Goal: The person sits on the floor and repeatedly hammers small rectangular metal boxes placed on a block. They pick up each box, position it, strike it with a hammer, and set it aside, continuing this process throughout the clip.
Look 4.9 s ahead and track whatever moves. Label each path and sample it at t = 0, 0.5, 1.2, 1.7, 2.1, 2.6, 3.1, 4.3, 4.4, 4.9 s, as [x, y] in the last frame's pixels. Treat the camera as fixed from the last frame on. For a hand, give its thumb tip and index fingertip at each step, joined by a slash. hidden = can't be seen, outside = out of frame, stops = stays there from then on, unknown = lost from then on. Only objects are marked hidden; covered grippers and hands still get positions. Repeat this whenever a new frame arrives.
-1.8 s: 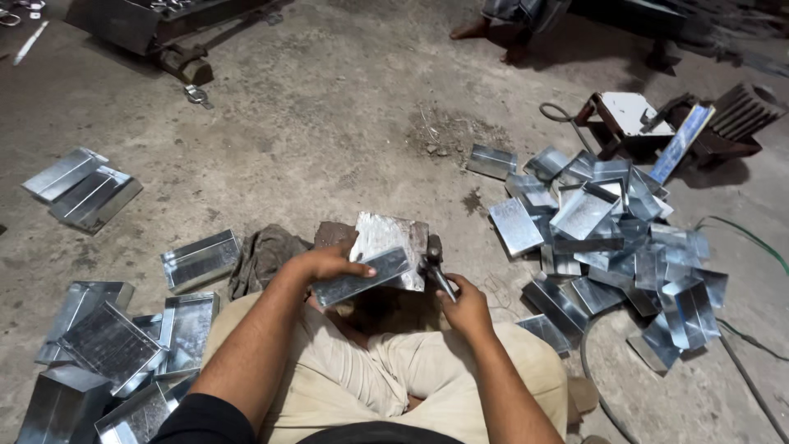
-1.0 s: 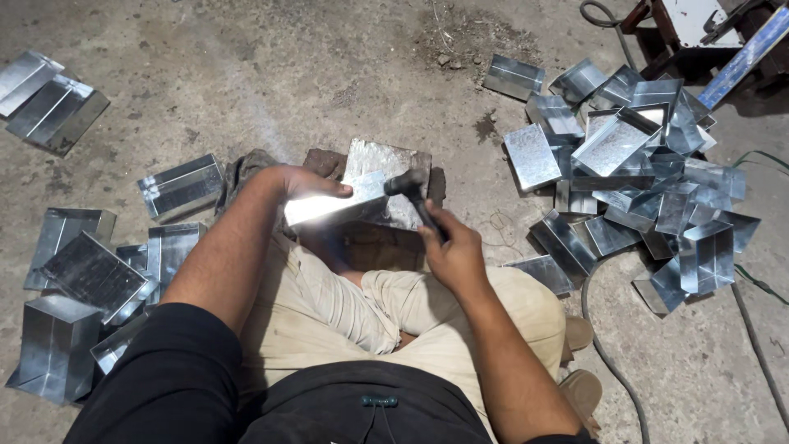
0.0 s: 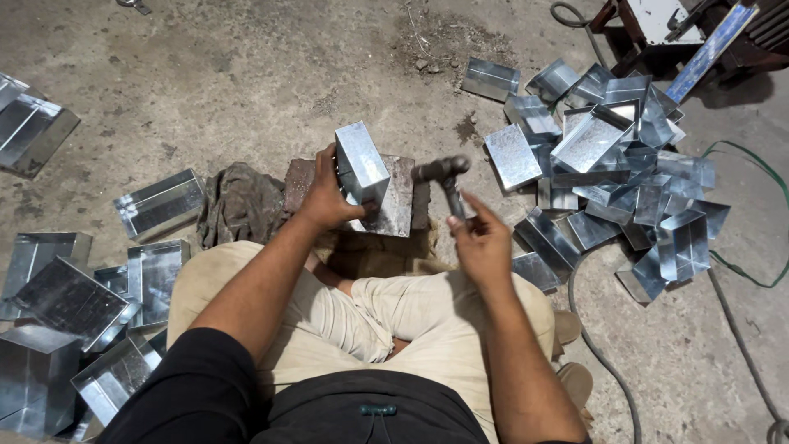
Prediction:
ball-peen hammer: [454, 200] [429, 201] [423, 207] [440, 203] [396, 189] [470, 205] [499, 100] [447, 240] [444, 238] [415, 223]
shiny sheet-metal box: [362, 164] [364, 162] [348, 187] [339, 190] [339, 197] [369, 194] [393, 184] [348, 194] [349, 193] [347, 172]
left hand: [372, 207]/[335, 139] [372, 208]/[338, 139] [344, 222]/[350, 155] [358, 196]/[334, 150] [357, 210]/[338, 159] [349, 179]/[350, 165] [366, 191]/[360, 160] [326, 188]/[317, 183] [325, 183]/[319, 180] [321, 164]/[316, 152]
right hand: [451, 222]/[464, 193] [436, 218]/[442, 191] [423, 222]/[428, 204] [438, 218]/[447, 198] [400, 201]/[403, 185] [462, 208]/[472, 196] [470, 148]/[490, 126] [435, 236]/[440, 232] [432, 237]/[438, 231] [409, 227]/[419, 205]

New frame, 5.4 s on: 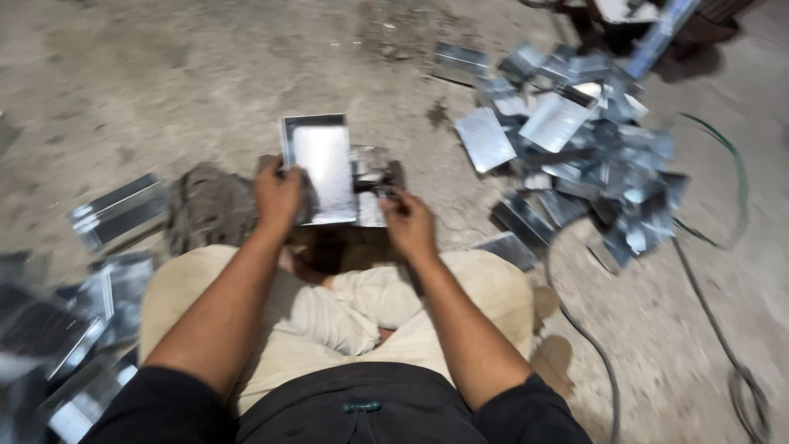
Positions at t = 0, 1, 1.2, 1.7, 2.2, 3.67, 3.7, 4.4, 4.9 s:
ball-peen hammer: [394, 210] [397, 224] [397, 224] [398, 213] [395, 208] [431, 193] [428, 197] [397, 206] [397, 204]
shiny sheet-metal box: [318, 169] hidden hidden hidden hidden [711, 172] stops
shiny sheet-metal box: [4, 404] [4, 404] [4, 404] [4, 404] [4, 398] [333, 177] [333, 177] [324, 173] [323, 175]
dark speckled sheet-metal box: [37, 331] [37, 331] [37, 331] [6, 325] [39, 322] stops
left hand: [298, 166]/[288, 155] [347, 194]/[345, 190] [328, 181]/[319, 170] [82, 278]/[67, 284] [47, 324]/[34, 341] [349, 207]/[308, 143] [344, 209]/[310, 141] [330, 210]/[330, 143] [332, 209]/[328, 141]
right hand: [381, 204]/[388, 190] [468, 194]/[462, 195] [412, 217]/[413, 210] [417, 217]/[421, 209] [416, 209]/[420, 200] [415, 220]/[430, 188] [415, 223]/[430, 190] [409, 232]/[411, 205] [407, 231]/[409, 206]

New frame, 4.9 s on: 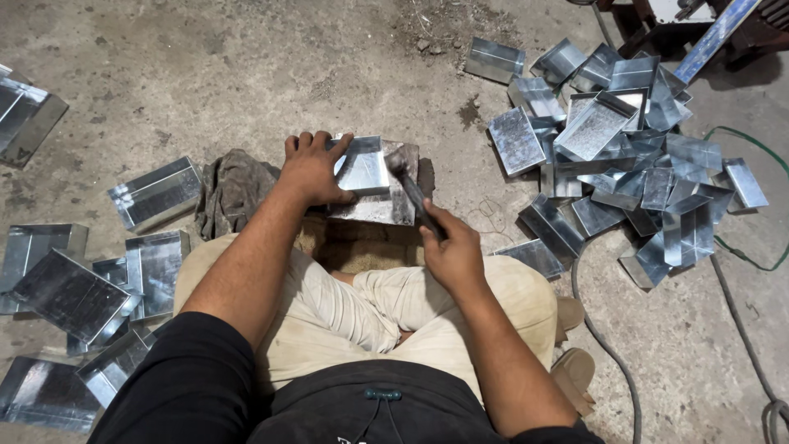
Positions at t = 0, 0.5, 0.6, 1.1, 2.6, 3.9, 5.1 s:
ball-peen hammer: [417, 197] [425, 206] [424, 206] [459, 183] [427, 108] [454, 214] [434, 232]
shiny sheet-metal box: [344, 166] [348, 179] [347, 181] [345, 162] [380, 162] [363, 173] [356, 169]
left hand: [350, 201]/[349, 134] [357, 198]/[344, 143] [351, 181]/[347, 144] [352, 159]/[363, 151] [345, 160]/[355, 131] [356, 209]/[352, 142] [360, 202]/[339, 136]
right hand: [425, 226]/[428, 201] [431, 236]/[438, 210] [431, 236]/[437, 211] [460, 217]/[470, 191] [438, 158]/[449, 117] [439, 230]/[446, 216] [422, 238]/[429, 224]

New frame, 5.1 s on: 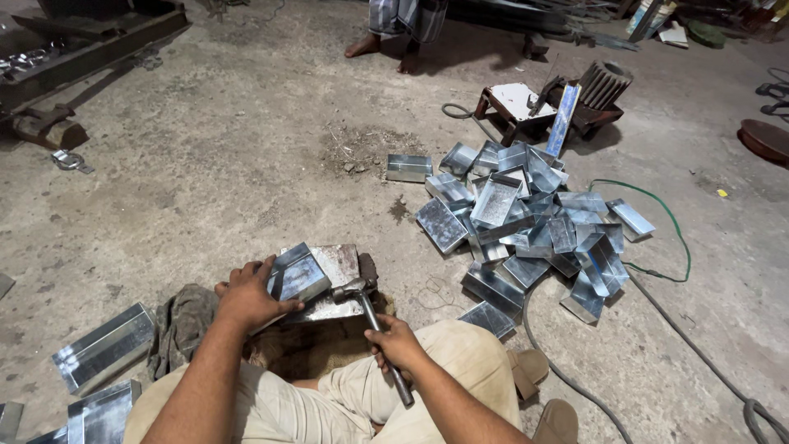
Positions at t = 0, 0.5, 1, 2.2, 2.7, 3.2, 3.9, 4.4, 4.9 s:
ball-peen hammer: [374, 323] [378, 325] [377, 329] [345, 265] [347, 274] [369, 314] [368, 315] [390, 307] [378, 308]
shiny sheet-metal box: [284, 284] [276, 304] [272, 303] [269, 301] [268, 297] [288, 253] [284, 260] [292, 318] [294, 278]
left hand: [300, 312]/[273, 256] [284, 289]/[272, 284] [276, 284]/[264, 283] [274, 286]/[259, 280] [272, 287]/[256, 271] [292, 300]/[262, 230] [292, 302]/[261, 237] [286, 334]/[297, 280] [262, 287]/[261, 276]
right hand: [368, 332]/[374, 317] [374, 324]/[371, 333] [378, 317]/[365, 328] [352, 288]/[357, 263] [356, 297]/[360, 280] [364, 322]/[368, 316] [361, 327]/[367, 317] [380, 312]/[386, 309] [369, 319]/[376, 310]

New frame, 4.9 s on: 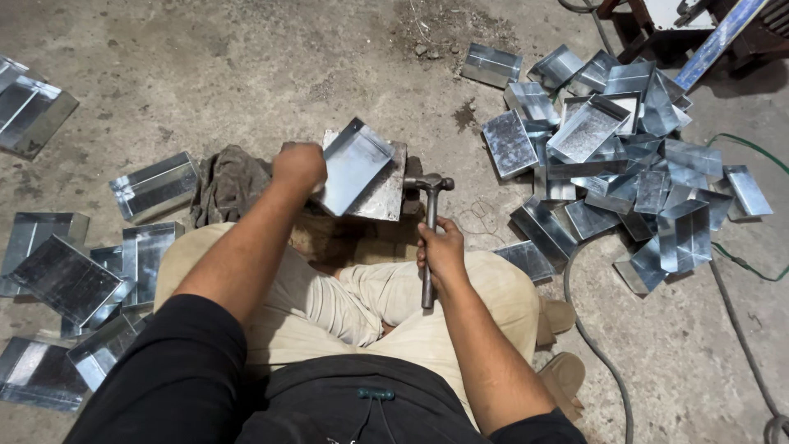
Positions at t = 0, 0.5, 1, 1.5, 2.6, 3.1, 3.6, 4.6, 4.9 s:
ball-peen hammer: [432, 220] [448, 182] [432, 182] [424, 183] [415, 172] [405, 204] [537, 144] [420, 187] [417, 202]
shiny sheet-metal box: [351, 166] [335, 172] [332, 167] [331, 169] [337, 170] [337, 165] [325, 181] [335, 170] [337, 176]
left hand: [319, 168]/[319, 157] [338, 171]/[348, 157] [335, 163]/[345, 159] [334, 166]/[344, 157] [339, 207]/[342, 142] [335, 202]/[338, 140] [336, 166]/[325, 176] [340, 205]/[336, 138] [344, 206]/[324, 141]
right hand: [420, 228]/[428, 221] [445, 217]/[462, 186] [438, 211]/[447, 184] [425, 217]/[435, 190] [418, 197]/[422, 176] [411, 227]/[416, 205] [508, 196]/[525, 180] [420, 216]/[428, 196] [418, 229]/[424, 210]

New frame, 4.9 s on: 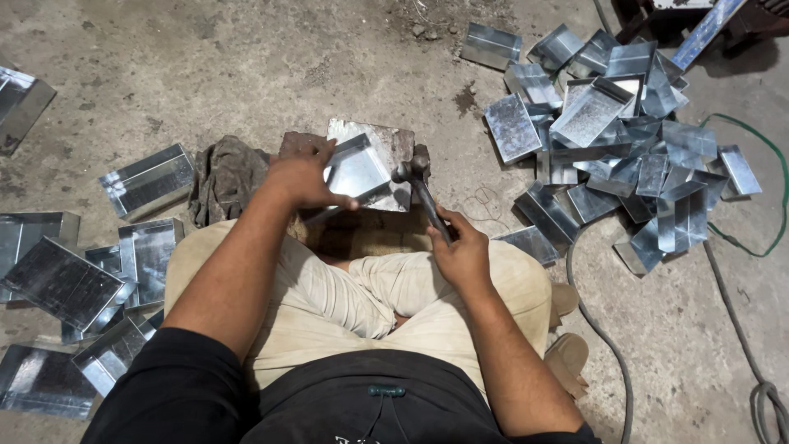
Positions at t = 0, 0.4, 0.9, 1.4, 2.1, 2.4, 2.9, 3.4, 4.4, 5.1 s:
ball-peen hammer: [428, 203] [443, 214] [568, 89] [510, 139] [463, 198] [460, 200] [426, 226] [432, 276] [410, 238] [412, 240]
shiny sheet-metal box: [343, 175] [352, 181] [386, 171] [372, 176] [337, 174] [344, 172] [335, 148] [390, 211] hidden hidden
dark speckled sheet-metal box: [68, 285] [68, 285] [68, 285] [68, 285] [68, 285] [68, 285] [68, 285] hidden hidden [23, 284]
left hand: [351, 206]/[328, 139] [334, 160]/[327, 150] [356, 176]/[354, 141] [352, 175]/[364, 151] [354, 164]/[344, 135] [361, 207]/[348, 138] [357, 181]/[344, 118] [382, 256]/[402, 177] [209, 178]/[176, 153] [128, 256]/[25, 276]
right hand: [428, 230]/[434, 210] [443, 233]/[451, 206] [503, 147]/[528, 130] [488, 180]/[516, 143] [455, 220]/[475, 191] [452, 220]/[467, 193] [417, 229]/[421, 209] [425, 215]/[438, 183] [440, 213]/[452, 200] [427, 194]/[435, 176]

